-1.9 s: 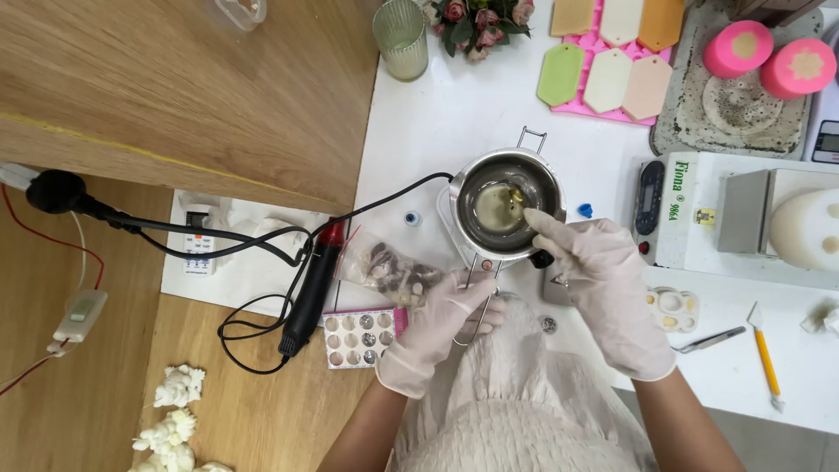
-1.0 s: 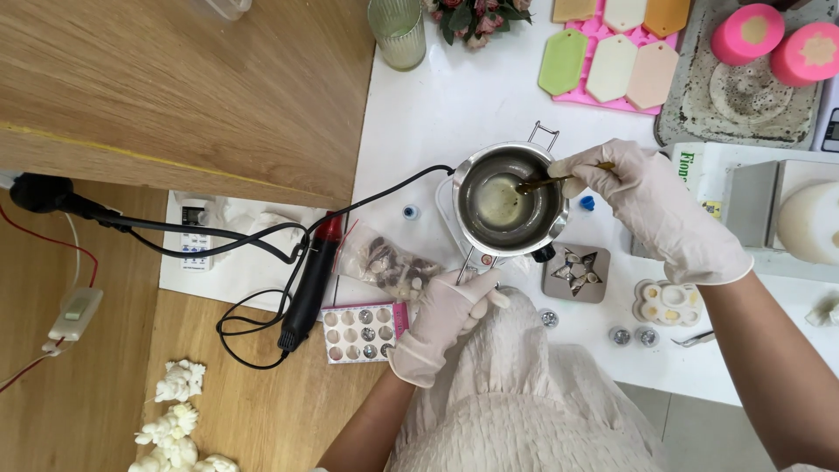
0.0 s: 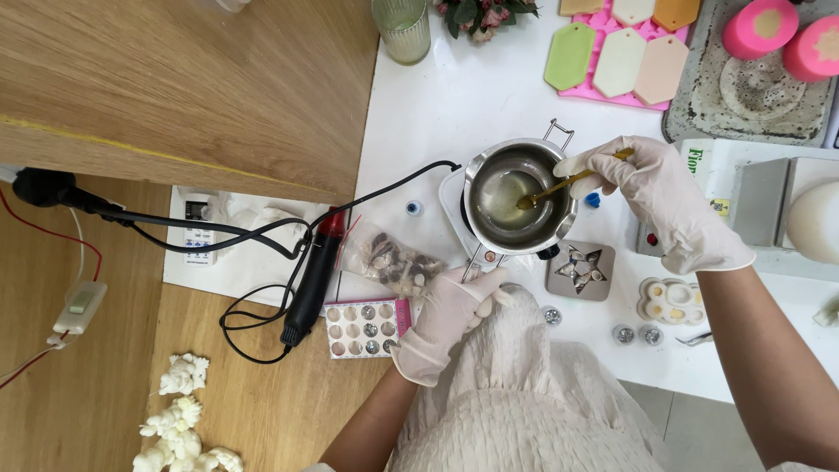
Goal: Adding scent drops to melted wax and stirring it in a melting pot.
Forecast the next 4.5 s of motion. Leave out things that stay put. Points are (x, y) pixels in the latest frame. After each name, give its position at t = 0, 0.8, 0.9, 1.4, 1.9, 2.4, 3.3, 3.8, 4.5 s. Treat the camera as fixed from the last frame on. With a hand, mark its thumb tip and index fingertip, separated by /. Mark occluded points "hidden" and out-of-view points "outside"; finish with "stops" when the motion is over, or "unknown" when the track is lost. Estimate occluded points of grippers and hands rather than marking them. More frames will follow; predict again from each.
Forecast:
gold long-handled spoon: (572, 180) (567, 189) (566, 191) (561, 199) (585, 187) (649, 234) (655, 288) (621, 286) (619, 285)
right hand: (594, 161)/(586, 168) (590, 169)/(579, 174) (590, 167)/(576, 175) (592, 175)/(580, 183) (623, 161)/(613, 178) (705, 219)/(686, 228) (677, 294)/(665, 285) (644, 328)/(623, 283) (646, 338)/(624, 290)

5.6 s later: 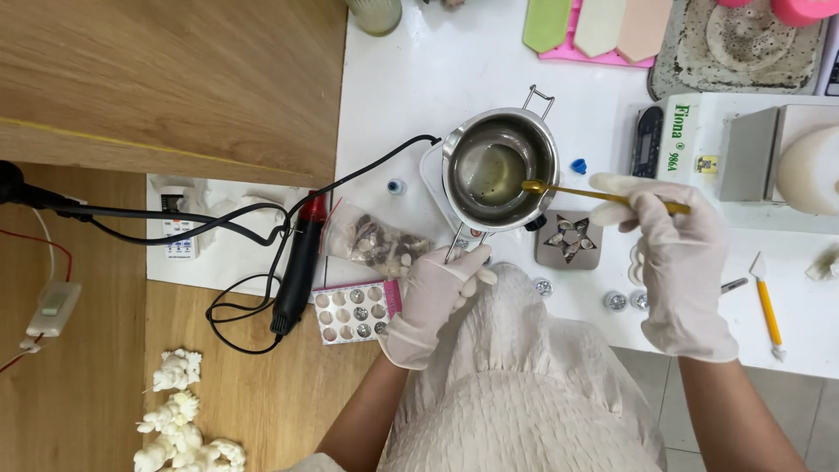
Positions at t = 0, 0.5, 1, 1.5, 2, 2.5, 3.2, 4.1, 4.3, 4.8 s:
gold long-handled spoon: (603, 197) (549, 174) (549, 175) (550, 174) (547, 176) (547, 176) (542, 177) (536, 179) (536, 181) (557, 182)
right hand: (643, 196)/(634, 195) (576, 163)/(567, 167) (575, 159)/(565, 167) (578, 158)/(568, 164) (577, 160)/(566, 166) (577, 158)/(566, 164) (576, 157)/(567, 162) (572, 159)/(563, 165) (571, 159)/(561, 168) (595, 159)/(586, 175)

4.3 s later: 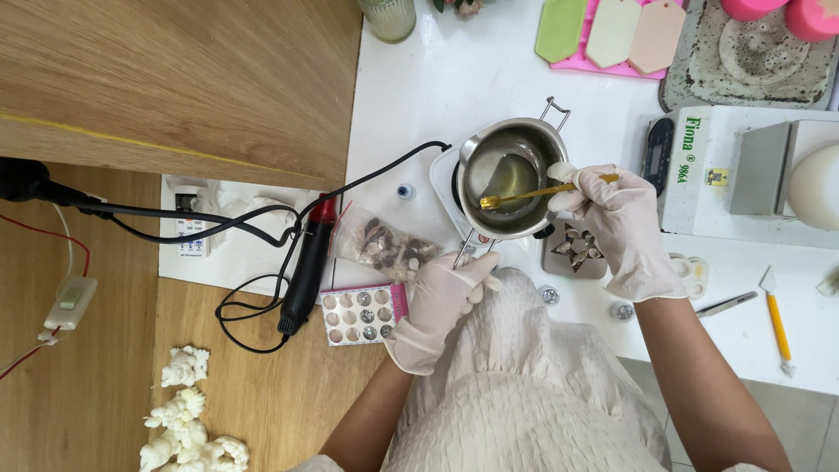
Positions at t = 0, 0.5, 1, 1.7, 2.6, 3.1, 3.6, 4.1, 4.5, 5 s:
gold long-handled spoon: (548, 190) (569, 193) (656, 235) (664, 266) (638, 265) (619, 263) (616, 264) (617, 267) (682, 268) (565, 200)
right hand: (584, 170)/(573, 178) (608, 171)/(599, 186) (707, 228)/(682, 234) (707, 266)/(694, 267) (657, 278)/(649, 267) (647, 315)/(624, 270) (644, 317)/(622, 274) (644, 318)/(624, 279) (719, 297)/(723, 290) (595, 193)/(584, 195)

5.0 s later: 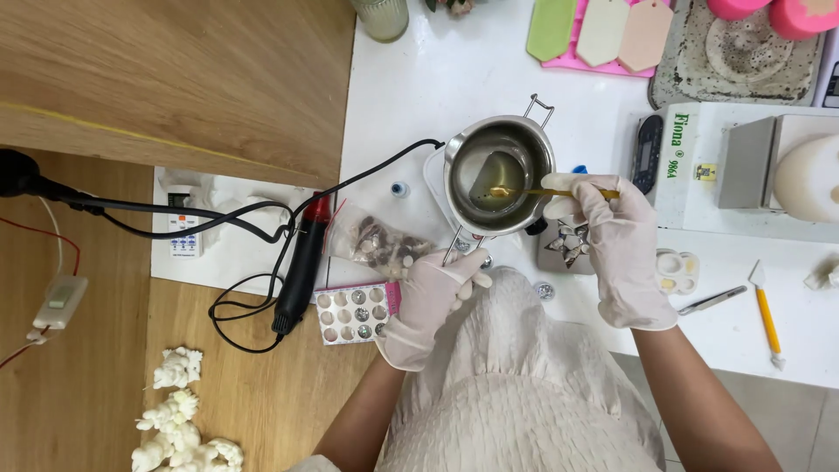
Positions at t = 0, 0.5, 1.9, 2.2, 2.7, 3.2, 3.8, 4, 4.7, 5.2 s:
gold long-handled spoon: (553, 193) (547, 186) (544, 191) (541, 192) (549, 191) (616, 208) (648, 261) (641, 260) (603, 258) (592, 260)
right hand: (582, 185)/(571, 187) (577, 176)/(568, 182) (577, 175)/(569, 180) (576, 177)/(568, 183) (590, 175)/(578, 183) (665, 199)/(645, 211) (689, 259)/(674, 261) (678, 257)/(666, 258) (620, 276)/(608, 262) (610, 295)/(602, 262)

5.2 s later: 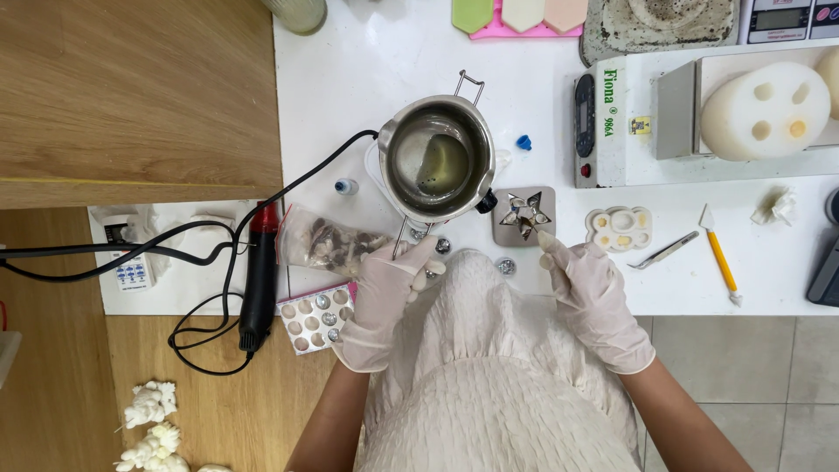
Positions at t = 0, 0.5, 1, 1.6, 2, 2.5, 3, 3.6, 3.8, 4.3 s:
gold long-handled spoon: (536, 232) (526, 236) (546, 233) (598, 223) (498, 163) (484, 161) (485, 165) (479, 170) (476, 173) (511, 174)
right hand: (558, 265)/(544, 233) (539, 270)/(529, 237) (572, 264)/(566, 248) (668, 223)/(646, 227) (527, 153)/(517, 154) (505, 143)/(494, 151) (512, 148)/(506, 153) (513, 151)/(504, 159) (512, 149)/(500, 159) (558, 152)/(540, 162)

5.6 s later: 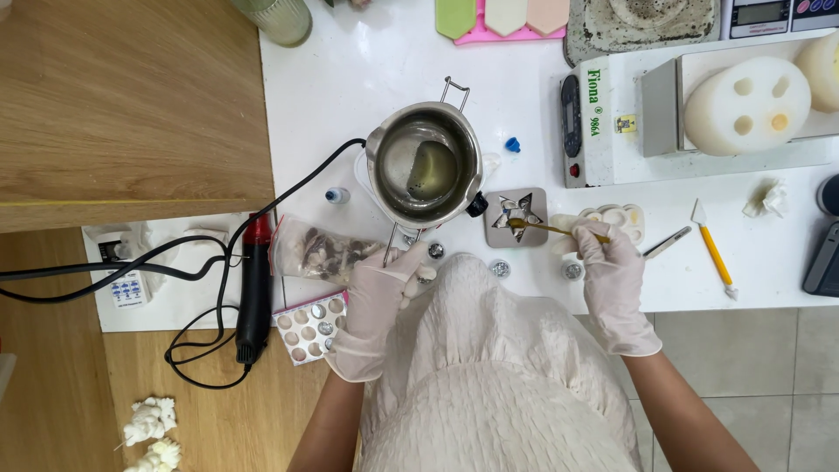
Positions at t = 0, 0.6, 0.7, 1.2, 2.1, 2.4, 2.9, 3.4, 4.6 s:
gold long-handled spoon: (556, 229) (522, 237) (519, 239) (514, 242) (525, 240) (567, 232) (618, 174) (467, 159) (460, 165)
right hand: (580, 233)/(577, 227) (534, 268)/(526, 237) (530, 275)/(522, 241) (524, 281)/(515, 246) (538, 275)/(527, 245) (595, 265)/(591, 258) (713, 166)/(667, 175) (484, 137)/(468, 152) (498, 133)/(482, 145)

